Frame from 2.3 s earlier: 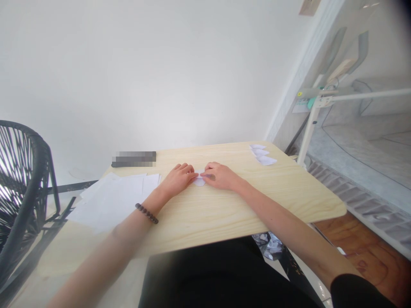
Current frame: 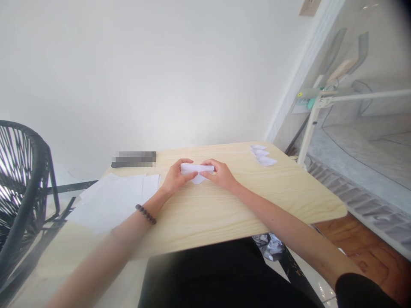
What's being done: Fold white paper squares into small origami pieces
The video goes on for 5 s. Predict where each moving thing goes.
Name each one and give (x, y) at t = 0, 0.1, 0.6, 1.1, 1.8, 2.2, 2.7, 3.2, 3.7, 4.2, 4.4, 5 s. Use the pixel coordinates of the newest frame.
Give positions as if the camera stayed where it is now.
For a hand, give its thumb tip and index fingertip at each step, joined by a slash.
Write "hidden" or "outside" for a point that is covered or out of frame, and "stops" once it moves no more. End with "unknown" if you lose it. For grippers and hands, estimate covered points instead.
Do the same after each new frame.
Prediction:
left hand: (197, 173)/(192, 163) (197, 173)/(193, 163) (193, 178)/(197, 164) (196, 174)/(194, 164) (195, 173)/(194, 165) (195, 173)/(193, 165) (193, 178)/(199, 171) (193, 173)/(195, 172) (191, 169)/(191, 171) (193, 171)/(195, 169) (194, 173)/(195, 172) (194, 174)/(196, 175)
right hand: (203, 174)/(201, 167) (204, 173)/(202, 166) (208, 172)/(205, 161) (203, 173)/(202, 164) (210, 176)/(201, 161) (204, 174)/(200, 174) (206, 171)/(204, 174) (207, 167)/(204, 170) (208, 167)/(206, 170) (206, 167)/(205, 177) (204, 171)/(204, 178) (205, 171)/(206, 181)

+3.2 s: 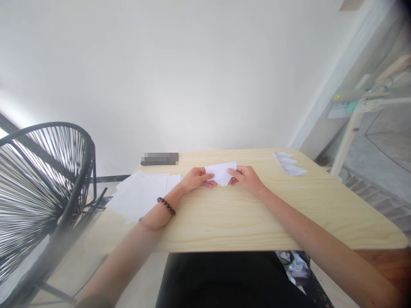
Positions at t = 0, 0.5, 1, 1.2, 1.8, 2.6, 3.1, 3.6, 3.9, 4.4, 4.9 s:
left hand: (215, 176)/(216, 175) (213, 171)/(212, 174) (215, 174)/(216, 172) (217, 176)/(217, 175) (217, 177)/(218, 178) (217, 180)/(221, 181) (215, 175)/(217, 175) (217, 177)/(215, 173) (216, 175)/(216, 174) (216, 179)/(214, 166) (215, 177)/(213, 162)
right hand: (229, 171)/(226, 174) (230, 171)/(227, 174) (229, 172)/(226, 181) (227, 175)/(225, 182) (228, 175)/(227, 185) (231, 172)/(230, 177) (234, 170)/(232, 178) (228, 176)/(227, 182) (229, 173)/(227, 181) (228, 181)/(227, 185) (227, 178)/(229, 186)

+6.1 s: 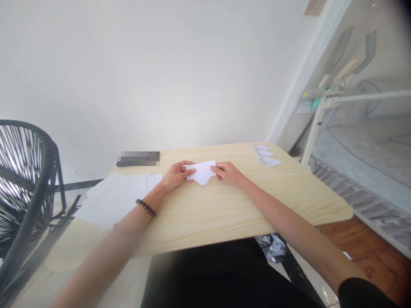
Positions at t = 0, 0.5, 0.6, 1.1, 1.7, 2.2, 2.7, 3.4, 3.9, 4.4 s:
left hand: (195, 171)/(196, 165) (195, 171)/(195, 166) (195, 172)/(195, 166) (195, 169)/(196, 168) (194, 168)/(194, 169) (194, 175)/(197, 173) stops
right hand: (212, 169)/(217, 178) (213, 168)/(219, 179) (213, 168)/(219, 179) (214, 166)/(219, 175) (215, 165)/(215, 168) (215, 172)/(211, 171) (215, 172)/(212, 173) (210, 172)/(207, 174) stops

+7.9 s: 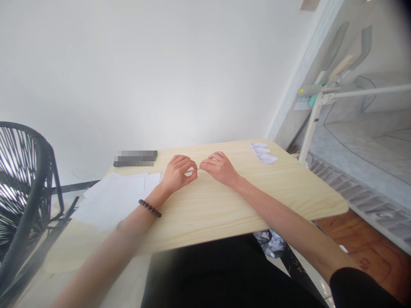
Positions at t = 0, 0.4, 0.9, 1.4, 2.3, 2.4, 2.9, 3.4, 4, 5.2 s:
white folded paper: (198, 168) (200, 165) (198, 169) (200, 172) (199, 165) (197, 166) (199, 170) (207, 164) (200, 167) (201, 171)
right hand: (204, 168)/(201, 169) (210, 165)/(206, 165) (206, 169)/(205, 170) (204, 172)/(202, 172) (218, 166)/(216, 167) (218, 165)/(216, 166) (203, 172)/(201, 172) (215, 164)/(212, 165) (210, 168)/(208, 168) (210, 166)/(209, 169)

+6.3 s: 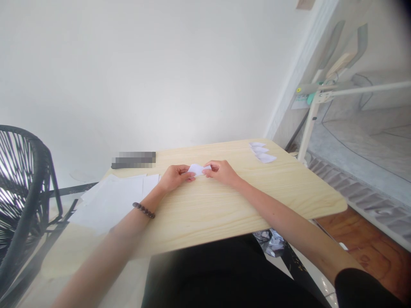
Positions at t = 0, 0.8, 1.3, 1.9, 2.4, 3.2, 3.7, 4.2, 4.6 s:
white folded paper: (197, 169) (198, 161) (191, 167) (187, 173) (196, 170) stops
left hand: (194, 174)/(196, 171) (188, 163)/(186, 163) (188, 164)/(186, 162) (189, 165)/(187, 162) (195, 173)/(193, 164) (196, 177)/(196, 174) (194, 169)/(195, 171) (196, 175)/(196, 176) (195, 171)/(196, 167)

